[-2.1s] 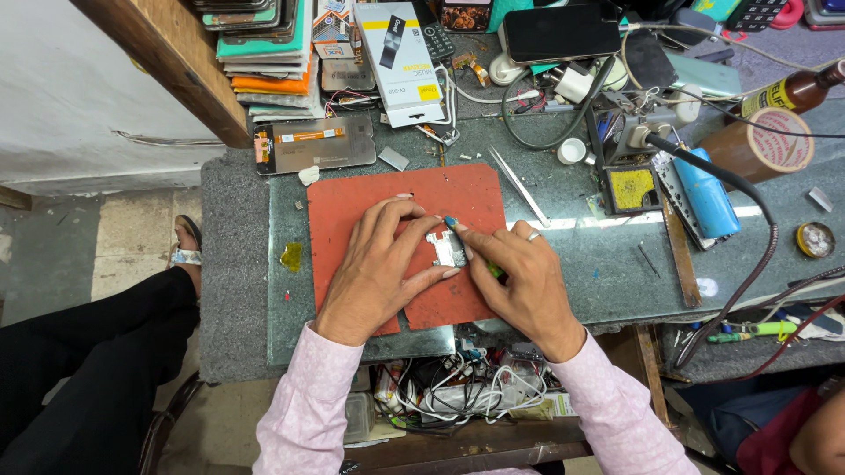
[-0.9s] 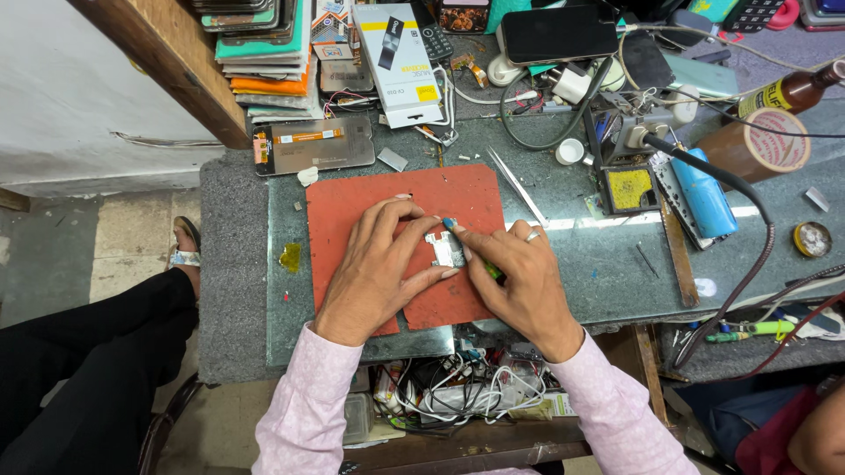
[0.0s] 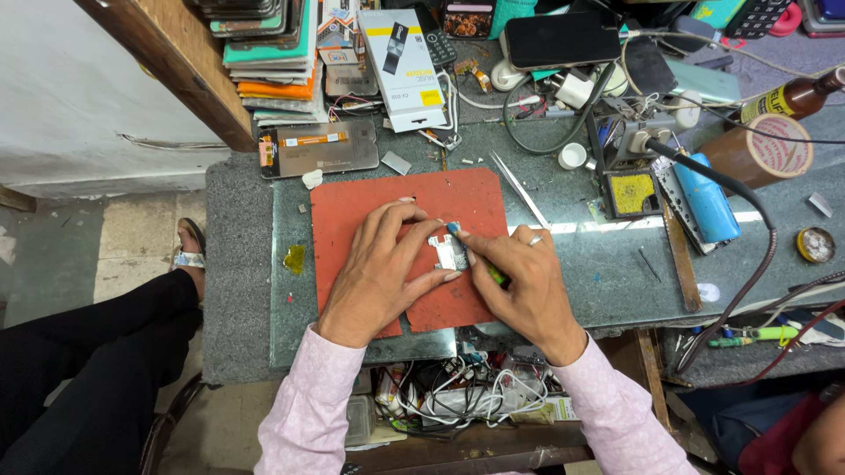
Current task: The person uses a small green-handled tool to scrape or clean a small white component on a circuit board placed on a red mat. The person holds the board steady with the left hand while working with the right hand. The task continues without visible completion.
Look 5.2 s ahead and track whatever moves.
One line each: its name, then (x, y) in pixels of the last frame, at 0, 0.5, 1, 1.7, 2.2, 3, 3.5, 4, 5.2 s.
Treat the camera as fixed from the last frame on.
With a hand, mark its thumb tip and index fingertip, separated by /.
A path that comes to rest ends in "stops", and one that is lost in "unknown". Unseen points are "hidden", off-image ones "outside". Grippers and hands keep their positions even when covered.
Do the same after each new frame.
green-handled brush with blue head: (495, 273) (497, 282) (498, 278) (499, 282) (494, 270) (516, 238) (485, 249) (481, 257) (490, 268)
right hand: (475, 261)/(463, 235) (476, 266)/(464, 244) (478, 263)/(465, 240) (477, 263)/(464, 244) (470, 262)/(464, 233) (522, 252)/(485, 223) (484, 254)/(478, 233) (486, 259)/(472, 244) (484, 275)/(464, 240)

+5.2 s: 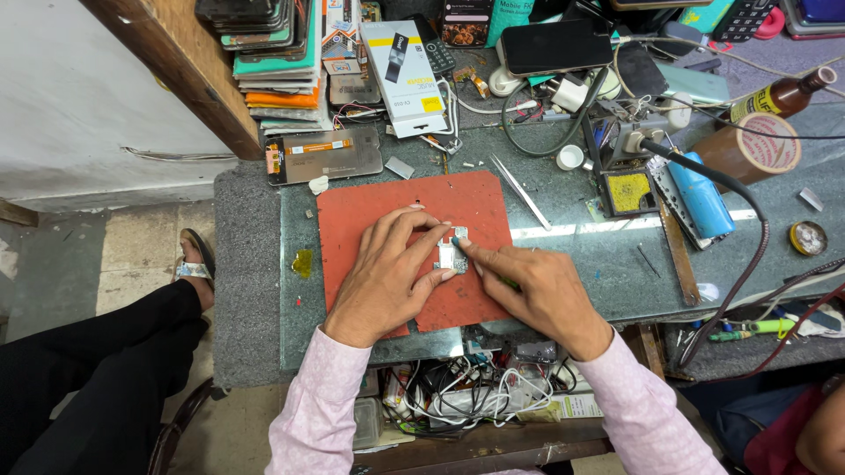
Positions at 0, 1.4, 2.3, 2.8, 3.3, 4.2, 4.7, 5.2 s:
green-handled brush with blue head: (491, 269) (507, 275) (508, 288) stops

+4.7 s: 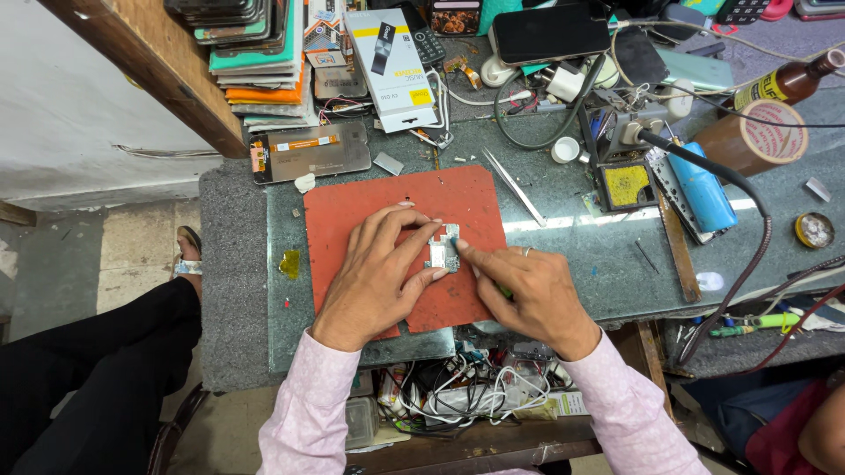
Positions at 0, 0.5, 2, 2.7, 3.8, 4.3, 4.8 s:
green-handled brush with blue head: (503, 289) (500, 283) (502, 279) (502, 283) (491, 303) (485, 301) (483, 295)

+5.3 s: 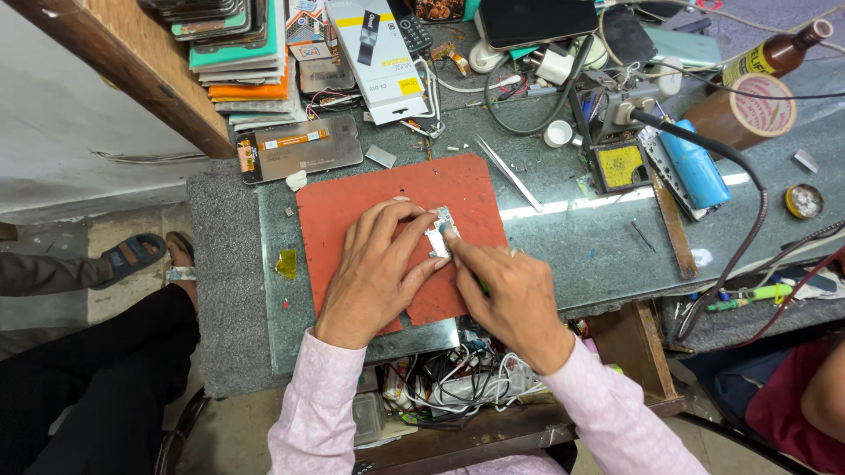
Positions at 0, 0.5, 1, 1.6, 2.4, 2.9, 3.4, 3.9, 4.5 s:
green-handled brush with blue head: (481, 284) (482, 281) (490, 281) (499, 286) (495, 280) (495, 286) (499, 297) (501, 303) (498, 287)
right hand: (460, 265)/(449, 236) (461, 261)/(451, 232) (471, 262)/(457, 234) (478, 266)/(465, 236) (475, 259)/(465, 226) (478, 268)/(466, 235) (480, 278)/(468, 245) (483, 283)/(470, 253) (477, 273)/(465, 243)

